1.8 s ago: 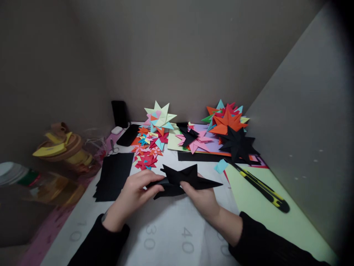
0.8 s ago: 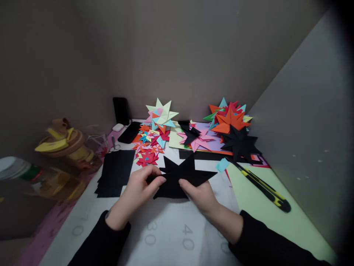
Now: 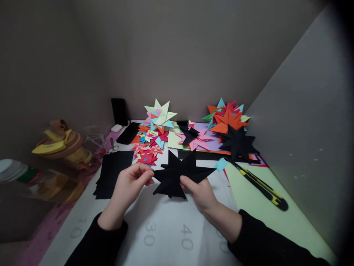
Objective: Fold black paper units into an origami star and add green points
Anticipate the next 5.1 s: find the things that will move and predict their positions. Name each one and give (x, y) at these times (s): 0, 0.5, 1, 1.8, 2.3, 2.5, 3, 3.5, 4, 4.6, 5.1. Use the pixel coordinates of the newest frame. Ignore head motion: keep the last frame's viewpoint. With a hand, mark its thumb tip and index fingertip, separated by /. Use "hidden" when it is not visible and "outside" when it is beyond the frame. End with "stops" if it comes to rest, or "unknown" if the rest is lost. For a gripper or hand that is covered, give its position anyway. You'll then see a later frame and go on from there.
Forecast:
partly assembled black origami star: (180, 171) (187, 177) (179, 174) (180, 174) (180, 173) stops
left hand: (153, 172)/(152, 174) (162, 187)/(163, 184) (162, 174)/(160, 168) (160, 171)/(156, 175) (161, 172)/(158, 174) (161, 173)/(158, 176) (163, 174)/(160, 173) (160, 172)/(152, 164) (169, 177)/(166, 178) (173, 176)/(171, 185) (171, 174)/(169, 183)
right hand: (182, 177)/(182, 180) (183, 179)/(181, 177) (180, 178)/(180, 168) (182, 174)/(183, 182) (182, 173)/(184, 181) (182, 172)/(186, 182) (181, 173)/(185, 182) (184, 172)/(185, 176) (183, 173)/(183, 167) (181, 175)/(180, 167) (181, 174)/(180, 168)

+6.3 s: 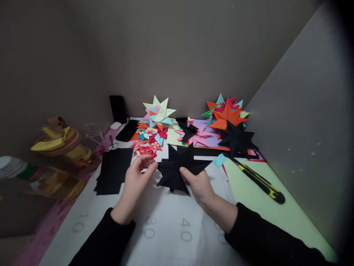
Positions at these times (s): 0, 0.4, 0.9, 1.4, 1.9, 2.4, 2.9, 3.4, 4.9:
partly assembled black origami star: (180, 166) (177, 169) (174, 173) (174, 170) (176, 170) (175, 170) (178, 167) (183, 162) (185, 162)
left hand: (156, 164)/(153, 162) (161, 168)/(159, 173) (165, 172)/(157, 175) (166, 169)/(156, 169) (163, 170)/(161, 170) (158, 169)/(158, 167) (159, 165)/(156, 160) (150, 162)/(149, 161) (154, 169)/(155, 160)
right hand: (181, 168)/(182, 163) (178, 171)/(178, 167) (175, 174)/(177, 180) (174, 176)/(172, 167) (178, 170)/(178, 171) (177, 172)/(177, 175) (178, 169)/(182, 173) (182, 166)/(185, 167) (184, 167)/(185, 158)

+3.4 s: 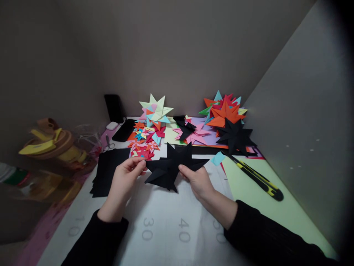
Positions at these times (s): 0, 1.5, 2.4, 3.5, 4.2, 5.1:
partly assembled black origami star: (180, 162) (182, 161) (179, 165) (177, 166) stops
folded black paper unit: (161, 175) (163, 180) (158, 191) (161, 189) (165, 196) (165, 198)
left hand: (147, 162)/(145, 161) (151, 169)/(152, 160) (150, 172)/(154, 166) (155, 170)/(149, 169) (156, 174)/(150, 172) (160, 174)/(155, 170)
right hand: (180, 166)/(183, 167) (181, 167)/(182, 158) (178, 171)/(177, 168) (176, 173)/(174, 171) (176, 174)/(175, 174) (176, 172)/(175, 169)

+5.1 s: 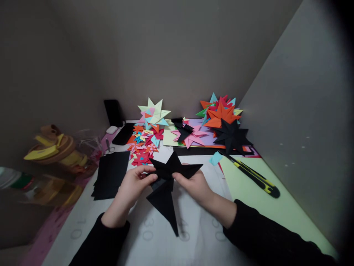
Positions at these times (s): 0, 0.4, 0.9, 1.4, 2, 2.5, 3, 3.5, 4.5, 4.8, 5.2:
partly assembled black origami star: (174, 168) (175, 166) (178, 163) (179, 164) (180, 164) (184, 156) (184, 156) (183, 158) (184, 157) (185, 156) (185, 161)
folded black paper unit: (164, 198) (165, 186) (158, 191) (165, 187) (164, 183) (168, 208) (168, 213) (168, 217) (172, 194) (170, 176) (164, 173)
left hand: (158, 175)/(154, 171) (156, 172)/(151, 167) (151, 170)/(151, 164) (151, 169)/(151, 168) (147, 173)/(146, 170) (159, 187)/(163, 182) (163, 196)/(168, 200) (169, 198)/(169, 194) (163, 189)/(162, 191) (159, 168)/(165, 163) (151, 167)/(154, 163)
right hand: (174, 173)/(173, 170) (176, 171)/(174, 167) (179, 167)/(178, 161) (180, 168)/(180, 168) (181, 168)/(180, 168) (186, 160)/(186, 155) (186, 160)/(186, 155) (185, 162)/(185, 158) (186, 161)/(185, 157) (186, 161)/(185, 158) (184, 165)/(183, 167)

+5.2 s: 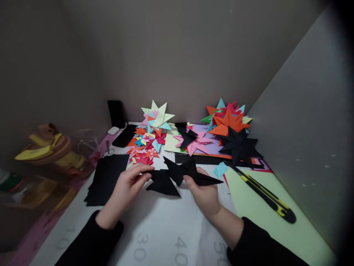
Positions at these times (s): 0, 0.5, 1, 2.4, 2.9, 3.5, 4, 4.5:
partly assembled black origami star: (186, 171) (186, 168) (185, 171) (186, 170) (181, 172) (177, 176) (177, 176) (175, 181)
folded black paper unit: (163, 183) (157, 185) (158, 184) (158, 184) (164, 193) (165, 192) (166, 194) hidden
left hand: (149, 175)/(153, 170) (146, 173)/(150, 168) (146, 174)/(150, 169) (146, 175)/(151, 169) (153, 178)/(153, 173) (157, 173)/(151, 170) (157, 174)/(154, 172) (162, 183)/(165, 176)
right hand: (186, 175)/(185, 178) (187, 174)/(187, 174) (186, 176)/(187, 177) (186, 176)/(186, 176) (182, 178)/(182, 176) (178, 180)/(176, 170) (175, 180)/(178, 167) (175, 183)/(175, 171)

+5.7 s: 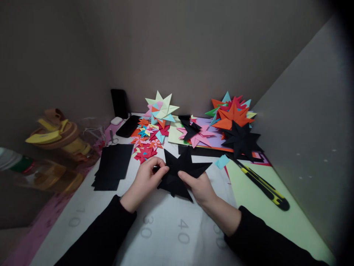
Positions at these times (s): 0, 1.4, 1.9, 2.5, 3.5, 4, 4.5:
partly assembled black origami star: (180, 171) (183, 168) (186, 165) (183, 165) (184, 167) stops
left hand: (167, 166)/(164, 170) (164, 170)/(164, 174) (162, 168)/(164, 168) (159, 165)/(160, 165) (162, 167)/(165, 166) (159, 162)/(156, 164) (163, 163)/(163, 161)
right hand: (179, 172)/(180, 160) (182, 170)/(186, 157) (185, 168)/(187, 156) (183, 170)/(183, 168) (183, 169)/(185, 156) (180, 171)/(181, 160) (180, 171)/(183, 158)

